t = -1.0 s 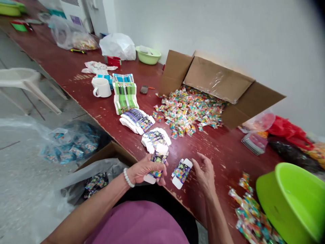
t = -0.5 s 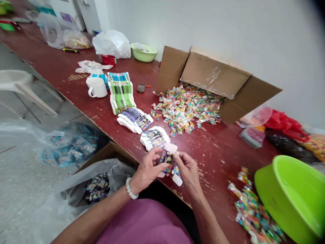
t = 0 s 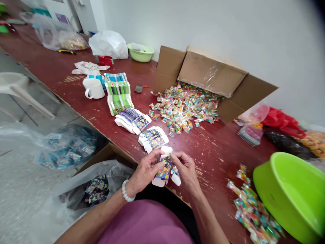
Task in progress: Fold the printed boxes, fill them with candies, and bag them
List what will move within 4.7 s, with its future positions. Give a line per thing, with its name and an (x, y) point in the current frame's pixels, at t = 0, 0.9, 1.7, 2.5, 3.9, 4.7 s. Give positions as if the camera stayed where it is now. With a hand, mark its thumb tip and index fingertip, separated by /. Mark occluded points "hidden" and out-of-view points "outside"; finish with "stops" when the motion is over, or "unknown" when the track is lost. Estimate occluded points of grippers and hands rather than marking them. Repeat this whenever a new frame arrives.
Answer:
purple printed candy box: (164, 167) (162, 170) (156, 171) (155, 155) (159, 165) (160, 168)
small wrapped candy: hidden hidden hidden (177, 146) (162, 156) hidden
left hand: (165, 163)/(165, 154) (164, 151)/(173, 158) (157, 157)/(159, 155) (157, 155)/(154, 147) (163, 163)/(168, 157) (162, 151)/(167, 153)
right hand: (171, 156)/(170, 159) (167, 158)/(166, 159) (173, 136)/(168, 131) (183, 143)/(181, 141) (167, 158)/(166, 156) (168, 158)/(167, 152)

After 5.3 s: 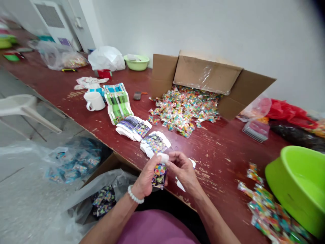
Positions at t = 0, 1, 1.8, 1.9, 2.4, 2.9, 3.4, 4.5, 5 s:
purple printed candy box: (185, 176) (185, 176) (185, 178) (181, 180) (168, 189) (165, 182) (166, 177) (167, 187) (165, 184)
left hand: (161, 156)/(167, 162) (158, 158)/(162, 157) (141, 175)/(142, 170) (156, 176)/(157, 170) (171, 198)/(177, 193) (174, 180)/(171, 184) (170, 183)/(161, 160) (162, 164)/(172, 167) (161, 164)/(170, 167)
right hand: (167, 162)/(167, 160) (152, 185)/(156, 164) (185, 170)/(191, 166) (184, 167)/(188, 167) (172, 177)/(174, 160) (169, 176)/(169, 177) (170, 170)/(177, 161) (168, 173)/(169, 174) (165, 177)/(162, 176)

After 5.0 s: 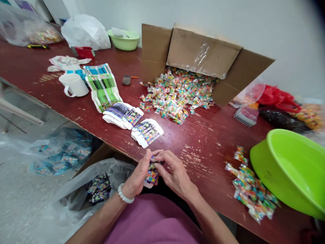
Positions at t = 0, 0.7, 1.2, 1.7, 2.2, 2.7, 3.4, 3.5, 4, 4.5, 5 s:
purple printed candy box: (151, 173) (144, 158) (150, 155) (158, 171) (155, 171) (155, 171) (154, 169) (153, 169) (128, 168) hidden hidden
purple printed candy box: hidden hidden hidden hidden hidden hidden (150, 133) (150, 133) (150, 133) (150, 134) (153, 172)
small wrapped candy: hidden (176, 129) (164, 157) (162, 161) hidden hidden hidden hidden hidden hidden hidden
left hand: (151, 152)/(161, 153) (149, 153)/(144, 145) (148, 150)/(143, 149) (164, 174)/(167, 165) (156, 158)/(164, 164) (159, 159)/(164, 157) (151, 148)/(163, 148) (151, 148)/(163, 148) (128, 158)/(133, 154) (127, 153)/(125, 144) (156, 170)/(168, 169)
right hand: (155, 165)/(152, 164) (177, 130)/(178, 131) (171, 157)/(168, 157) (165, 159)/(164, 148) (163, 160)/(161, 148) (160, 163)/(159, 156) (156, 157)/(158, 159) (156, 156)/(158, 159) (157, 141)/(159, 134) (161, 132)/(163, 135) (162, 150)/(160, 151)

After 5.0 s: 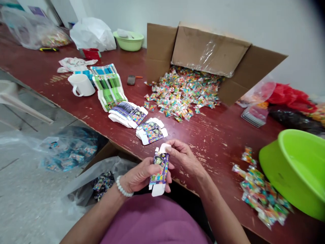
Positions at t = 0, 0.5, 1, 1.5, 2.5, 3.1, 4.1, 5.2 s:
purple printed candy box: (160, 169) (160, 165) (160, 162) (156, 172) (156, 169) (161, 170) (169, 165) (159, 168)
small wrapped candy: hidden hidden hidden hidden hidden (177, 113) (176, 151) hidden
left hand: (162, 168)/(173, 168) (168, 163)/(167, 167) (163, 164)/(159, 148) (160, 160)/(155, 149) (158, 149)/(168, 157) (164, 168)/(163, 159) (171, 168)/(172, 156) (162, 150)/(168, 150)
right hand: (167, 148)/(166, 149) (164, 155)/(164, 157) (167, 153)/(168, 151) (165, 158)/(164, 161) (163, 158)/(161, 163) (177, 116)/(175, 111) (182, 149)/(179, 150) (163, 160)/(163, 159)

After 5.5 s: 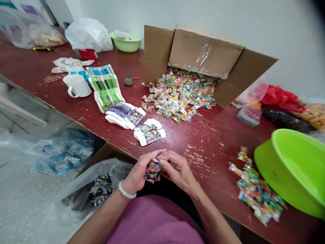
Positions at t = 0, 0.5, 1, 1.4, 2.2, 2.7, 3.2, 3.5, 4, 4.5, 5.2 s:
purple printed candy box: (152, 136) (152, 137) (154, 148) (155, 170) (157, 163) (155, 172) (154, 172) (155, 168) (156, 164) (145, 161) (146, 156)
small wrapped candy: hidden hidden hidden hidden hidden hidden hidden hidden hidden (172, 136) (160, 153)
left hand: (157, 152)/(165, 152) (114, 169)/(115, 163) (129, 147)/(129, 137) (157, 184)/(170, 173) (157, 162)/(152, 147) (156, 161)/(152, 152) (153, 154)/(165, 156) (153, 154)/(164, 172) (155, 153)/(160, 149) (149, 158)/(148, 148) (146, 156)/(144, 149)
right hand: (159, 164)/(156, 163) (157, 137)/(164, 129) (165, 140)/(165, 142) (164, 152)/(160, 153) (163, 153)/(166, 146) (161, 157)/(162, 153) (161, 159)/(160, 160) (159, 154)/(160, 157) (167, 138)/(163, 140) (174, 137)/(172, 138) (164, 155)/(164, 154)

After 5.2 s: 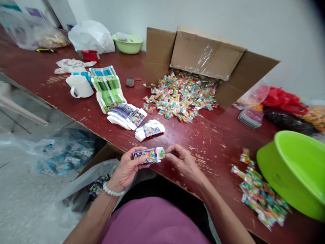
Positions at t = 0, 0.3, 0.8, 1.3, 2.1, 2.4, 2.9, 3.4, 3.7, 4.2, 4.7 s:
purple printed candy box: (148, 157) (155, 164) (155, 167) (155, 169) (155, 171) (152, 172) (118, 174) hidden hidden hidden hidden
purple printed candy box: (152, 131) (152, 131) (152, 131) (152, 131) (152, 131) (152, 131) (152, 131) (156, 141) (159, 174) (156, 168) (157, 162)
left hand: (149, 157)/(146, 150) (158, 170)/(157, 158) (155, 152)/(164, 159) (157, 154)/(165, 159) (155, 151)/(167, 157) (155, 153)/(161, 162) (119, 166)/(122, 161) (126, 149)/(126, 141) (157, 175)/(172, 173) (165, 167)/(163, 172) (160, 163)/(152, 147)
right hand: (166, 155)/(167, 155) (163, 156)/(164, 146) (170, 150)/(167, 145) (166, 156)/(161, 153) (159, 159)/(158, 159) (158, 165)/(156, 165) (162, 131)/(164, 128) (168, 135)/(170, 139) (165, 151)/(164, 154) (160, 161)/(160, 159) (161, 155)/(164, 150)

